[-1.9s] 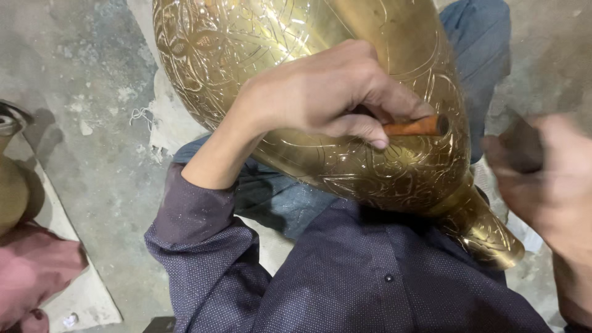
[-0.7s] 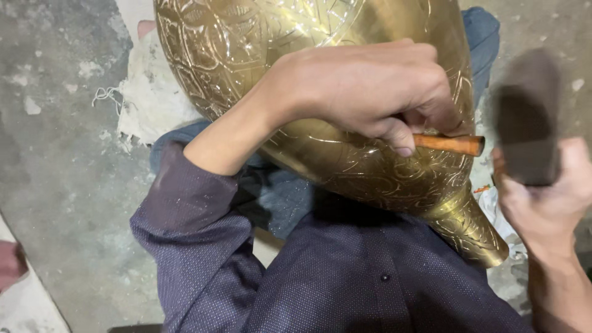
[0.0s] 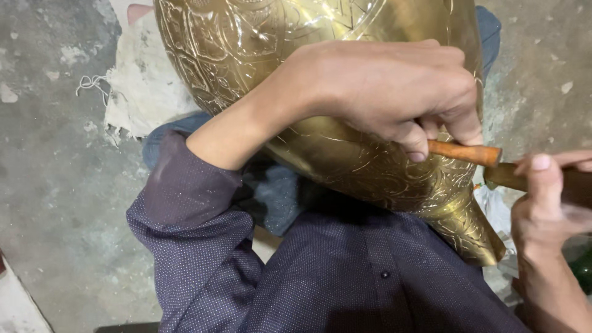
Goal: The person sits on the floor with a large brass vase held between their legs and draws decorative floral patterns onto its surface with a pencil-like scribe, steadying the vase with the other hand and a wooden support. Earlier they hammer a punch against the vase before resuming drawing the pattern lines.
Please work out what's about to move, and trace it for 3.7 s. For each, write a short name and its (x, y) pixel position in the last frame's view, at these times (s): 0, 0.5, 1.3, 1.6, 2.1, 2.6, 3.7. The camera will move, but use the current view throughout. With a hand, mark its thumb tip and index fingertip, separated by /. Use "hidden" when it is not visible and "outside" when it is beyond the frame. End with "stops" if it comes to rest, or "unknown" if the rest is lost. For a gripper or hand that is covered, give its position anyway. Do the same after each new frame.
large engraved brass vase: (328, 88) (329, 85) (328, 80) (330, 82) (335, 69) (335, 69) (345, 76)
orange-handled metal punch: (461, 152) (456, 155) (449, 158) (447, 159) (389, 58) (245, 164) (188, 2)
long wooden mallet stick: (560, 183) (564, 182) (568, 183) (564, 185) (572, 143) (550, 65) (491, 39)
left hand: (422, 160)/(445, 150) (416, 158)/(428, 154) (414, 160)/(421, 156) (410, 165)/(415, 154) (378, 95)/(393, 72) (254, 151)/(250, 151) outside
right hand: (525, 164)/(531, 169) (524, 159)/(540, 159) (528, 158)/(548, 159) (519, 158)/(535, 168) (503, 151)/(520, 159) (480, 137)/(488, 126) (406, 121)/(423, 107)

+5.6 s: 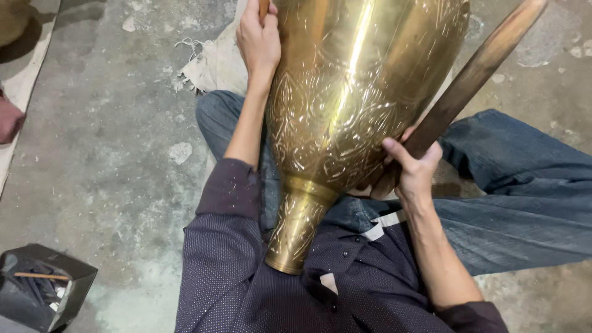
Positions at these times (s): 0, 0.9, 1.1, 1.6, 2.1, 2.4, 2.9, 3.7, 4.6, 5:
large engraved brass vase: (356, 69) (341, 65) (332, 53) (353, 57) (351, 61) (354, 61) (347, 69) stops
orange-handled metal punch: (264, 8) (219, 37) (205, 29) (247, 42) (252, 58) (248, 68) (231, 76) hidden hidden hidden
long wooden mallet stick: (462, 90) (436, 116) (419, 112) (476, 130) (474, 142) (479, 127) (473, 120) (467, 145) (479, 169) (469, 183)
left hand: outside (231, 47)/(228, 49) (215, 37)/(215, 38) (259, 43)/(256, 40) (261, 59)/(262, 60) (257, 67)/(256, 72) (237, 77)/(238, 82) (96, 250)/(85, 257) (94, 240)/(90, 257) (95, 242)/(88, 249)
right hand: (384, 132)/(403, 127) (368, 168)/(386, 164) (366, 162)/(383, 156) (412, 162)/(424, 153) (410, 170)/(422, 164) (406, 164)/(416, 156) (432, 157)/(436, 151) (444, 173)/(462, 167) (453, 184)/(471, 185) (449, 193)/(465, 191)

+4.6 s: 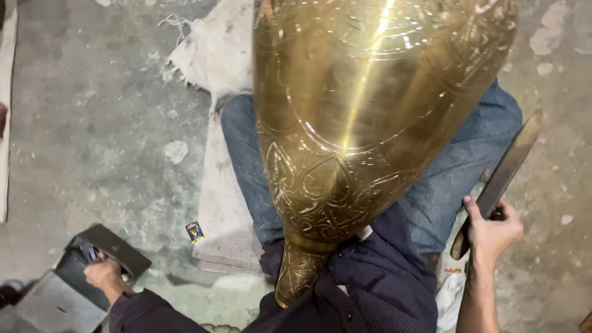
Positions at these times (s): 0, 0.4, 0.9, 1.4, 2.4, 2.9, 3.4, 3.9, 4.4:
orange-handled metal punch: hidden hidden hidden hidden hidden (373, 210) (378, 202) (389, 217) (274, 178)
long wooden mallet stick: (500, 180) (485, 192) hidden hidden hidden hidden hidden hidden hidden
orange marker pen: hidden hidden hidden hidden hidden (434, 202) (440, 195) (446, 215) (570, 210)
small orange pen cap: hidden hidden hidden hidden hidden (399, 210) (399, 200) (406, 214) (301, 168)
left hand: (103, 236)/(101, 250) (103, 238)/(98, 244) (112, 232)/(102, 245) (124, 234)/(108, 248) (272, 181)/(279, 166) (387, 219)/(394, 202) (388, 209)/(395, 190) (398, 223)/(396, 212) (299, 171)/(300, 171)
right hand: (468, 194)/(486, 196) (462, 200)/(479, 199) (441, 203)/(453, 200) (438, 206)/(443, 205) (426, 186)/(422, 171) (451, 207)/(425, 200) (439, 199)/(421, 189) (413, 214)/(410, 206) (521, 205)/(522, 198)

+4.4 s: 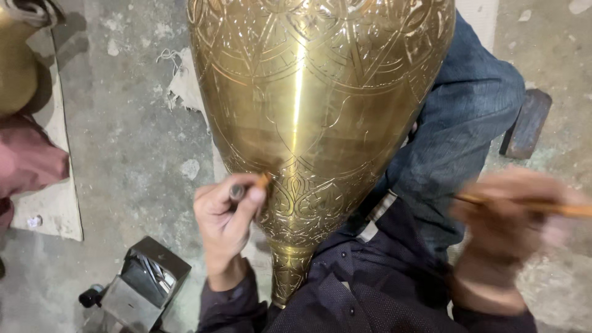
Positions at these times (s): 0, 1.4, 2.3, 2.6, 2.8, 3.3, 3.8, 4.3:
orange-handled metal punch: (236, 194) (231, 172) (229, 171) stops
orange marker pen: (527, 205) (405, 160) (407, 166) (408, 169) (408, 172) (407, 177) (406, 184) (405, 188)
small orange pen cap: (263, 181) (248, 152) (246, 151) stops
left hand: (259, 184)/(264, 184) (247, 156)/(253, 155) (247, 156)/(250, 155) stops
right hand: (501, 195)/(505, 187) (356, 135)/(362, 131) (360, 140)/(366, 134) (363, 144)/(369, 139) (364, 147)/(370, 141) (364, 150)/(370, 144) (363, 156)/(369, 152) (362, 159)/(369, 155)

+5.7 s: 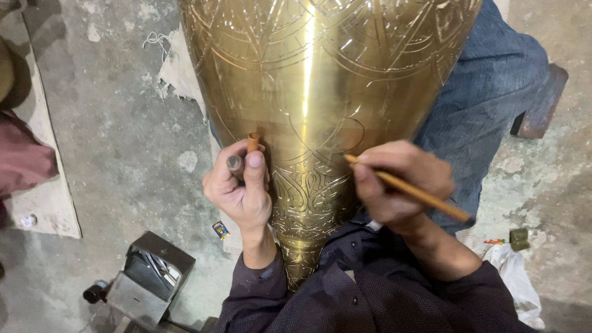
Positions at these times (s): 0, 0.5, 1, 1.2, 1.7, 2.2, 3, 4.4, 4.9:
orange-handled metal punch: (236, 166) (245, 160) (247, 162) (247, 162) (243, 165) (239, 165) (225, 167) stops
orange marker pen: (409, 189) (425, 134) (384, 191) (381, 190) (385, 197) (393, 197) (431, 177) (415, 171) (422, 166)
small orange pen cap: (253, 142) (261, 137) (264, 138) (264, 138) (260, 141) (256, 141) (242, 144) stops
left hand: (255, 148)/(256, 146) (262, 142)/(262, 140) (265, 143)/(264, 141) (264, 144)/(264, 141) (260, 146)/(260, 144) (256, 147)/(257, 145) (244, 152)/(246, 147) (239, 155)/(240, 149) (240, 155)/(242, 150)
right hand: (360, 158)/(364, 154) (369, 132)/(371, 128) (347, 162)/(353, 157) (347, 161)/(355, 157) (349, 167)/(356, 162) (358, 169)/(364, 163) (405, 156)/(403, 147) (390, 147)/(392, 141) (390, 145)/(391, 139)

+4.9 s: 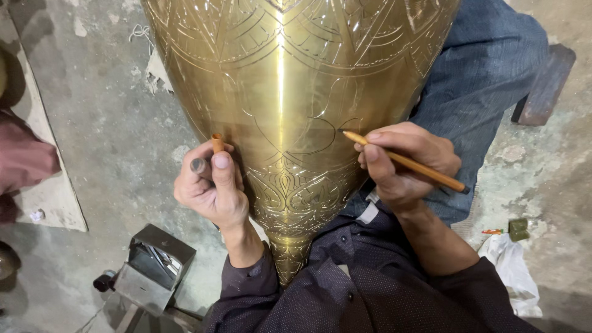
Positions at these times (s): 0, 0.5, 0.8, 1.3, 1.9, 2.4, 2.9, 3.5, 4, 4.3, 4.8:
large engraved brass vase: (292, 88) (295, 89) (298, 92) (302, 96) (304, 102) (306, 104) (307, 103) (306, 102) (308, 99) (315, 93) (314, 93)
orange-handled metal punch: (200, 167) (201, 167) (201, 166) (200, 165) (199, 165) (199, 165) (199, 165) (196, 166) (199, 164) (208, 160) (220, 154)
orange marker pen: (405, 162) (414, 156) (418, 153) (428, 140) (435, 132) (440, 129) (446, 126) (450, 121) (456, 117) (435, 144) (424, 138)
small orange pen cap: (217, 143) (218, 141) (218, 140) (217, 139) (215, 138) (216, 137) (215, 137) (212, 138) (215, 137) (223, 132) (234, 126)
left hand: (217, 154)/(224, 148) (219, 153)/(225, 146) (218, 150)/(224, 145) (217, 149)/(222, 144) (214, 149)/(221, 144) (213, 149)/(221, 145) (213, 149)/(221, 145) (212, 150)/(218, 146) (215, 147)/(220, 143) (223, 141)/(227, 141) (235, 135)/(235, 136)
right hand: (372, 140)/(373, 134) (372, 141)/(374, 136) (372, 142)/(375, 138) (372, 139)/(374, 132) (372, 140)/(373, 134) (379, 143)/(377, 136) (381, 143)/(379, 136) (385, 139)/(384, 135) (395, 133)/(394, 129) (383, 146)/(384, 141) (371, 138)/(374, 130)

